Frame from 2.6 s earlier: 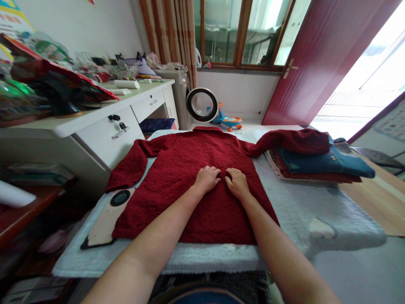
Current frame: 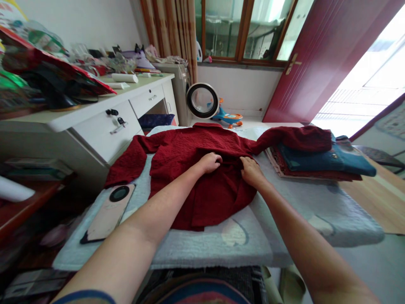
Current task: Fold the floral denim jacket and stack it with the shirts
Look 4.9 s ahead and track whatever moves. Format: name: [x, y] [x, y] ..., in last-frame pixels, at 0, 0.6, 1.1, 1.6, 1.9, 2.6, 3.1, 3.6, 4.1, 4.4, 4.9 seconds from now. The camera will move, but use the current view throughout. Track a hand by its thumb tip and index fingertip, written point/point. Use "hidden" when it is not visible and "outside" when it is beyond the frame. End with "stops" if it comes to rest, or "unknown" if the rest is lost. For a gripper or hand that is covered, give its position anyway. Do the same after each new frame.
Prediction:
left hand: [219, 164]/[222, 163] [218, 170]/[223, 171] [225, 168]/[228, 168] [224, 184]/[227, 183] [217, 202]/[219, 194] [210, 208]/[209, 210] [213, 215]/[220, 205] [192, 197]/[196, 192] [164, 165]/[171, 160] [173, 173]/[168, 162] [164, 162]/[167, 158]
right hand: [244, 169]/[239, 158] [242, 164]/[237, 161] [240, 166]/[234, 165] [243, 176]/[235, 171] [255, 186]/[251, 187] [253, 201]/[255, 197] [254, 223]/[260, 223] [242, 197]/[235, 191] [200, 179]/[192, 170] [205, 160]/[201, 159] [187, 172]/[182, 171]

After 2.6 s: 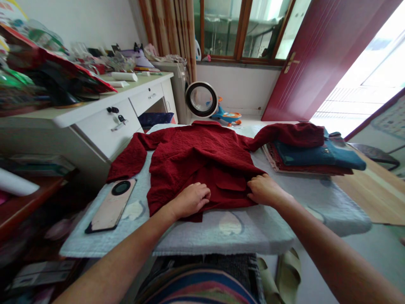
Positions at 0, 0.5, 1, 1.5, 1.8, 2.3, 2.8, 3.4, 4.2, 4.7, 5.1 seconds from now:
left hand: [208, 201]/[207, 203] [211, 207]/[217, 198] [191, 190]/[194, 186] [163, 160]/[170, 156] [172, 168]/[168, 158] [163, 158]/[166, 154] [164, 182]/[163, 172] [161, 172]/[164, 171] [163, 175]/[166, 173] [168, 183]/[172, 184] [167, 202]/[169, 198]
right hand: [249, 194]/[251, 191] [249, 213]/[254, 214] [238, 190]/[231, 185] [198, 174]/[190, 166] [203, 156]/[199, 155] [185, 167]/[181, 167] [178, 173]/[176, 169] [182, 165]/[178, 163] [183, 174]/[182, 169] [188, 180]/[184, 179] [192, 211]/[194, 206]

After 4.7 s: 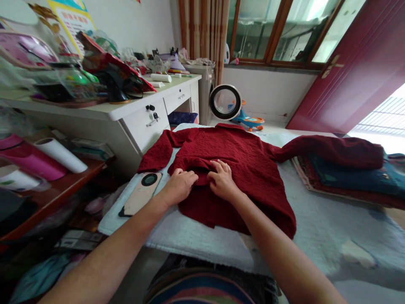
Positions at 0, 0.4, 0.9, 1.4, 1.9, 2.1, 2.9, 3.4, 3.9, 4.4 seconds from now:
left hand: [192, 182]/[196, 184] [189, 201]/[192, 197] [204, 220]/[208, 219] [213, 233]/[217, 234] [216, 232]/[224, 224] [219, 230]/[224, 227] [217, 231]/[224, 227] [181, 190]/[187, 175] [170, 195]/[174, 184] [164, 203]/[175, 187]
right hand: [211, 183]/[207, 181] [213, 215]/[216, 210] [225, 214]/[219, 215] [231, 226]/[219, 225] [272, 214]/[271, 200] [286, 231]/[287, 207] [315, 244]/[310, 235] [273, 225]/[268, 212] [293, 235]/[286, 223] [291, 234]/[285, 226]

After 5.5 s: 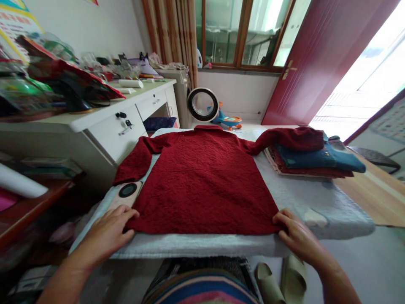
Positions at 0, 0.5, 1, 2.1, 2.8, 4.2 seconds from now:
left hand: [130, 228]/[138, 217] [192, 192]/[190, 178] [206, 177]/[206, 173] [211, 159]/[208, 153] [207, 153]/[204, 146] [198, 156]/[195, 150]
right hand: [282, 232]/[274, 228] [231, 180]/[231, 168] [229, 176]/[233, 174] unknown

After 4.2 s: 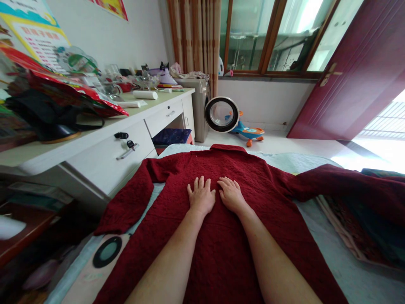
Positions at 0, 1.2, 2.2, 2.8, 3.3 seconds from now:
right hand: [221, 190]/[216, 182] [221, 190]/[217, 182] [221, 189]/[217, 181] [228, 179]/[231, 164] [221, 188]/[221, 179]

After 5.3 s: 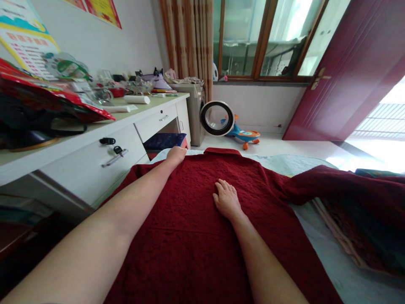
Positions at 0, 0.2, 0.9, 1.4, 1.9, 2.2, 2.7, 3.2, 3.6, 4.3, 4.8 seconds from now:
left hand: [187, 151]/[186, 152] [184, 153]/[179, 141] [166, 185]/[166, 178] [167, 183]/[165, 172] [207, 191]/[200, 180] [210, 185]/[206, 177] [235, 183]/[230, 174] [235, 183]/[230, 173] [236, 183]/[234, 173] [249, 194]/[242, 180] unknown
right hand: [215, 194]/[215, 183] [215, 194]/[215, 184] [215, 194]/[216, 183] [214, 194]/[215, 183] [228, 192]/[228, 183] [237, 190]/[242, 181] [245, 185]/[243, 178] [246, 184]/[245, 177] [271, 176]/[274, 173] [277, 176]/[276, 174] [285, 189]/[280, 191]

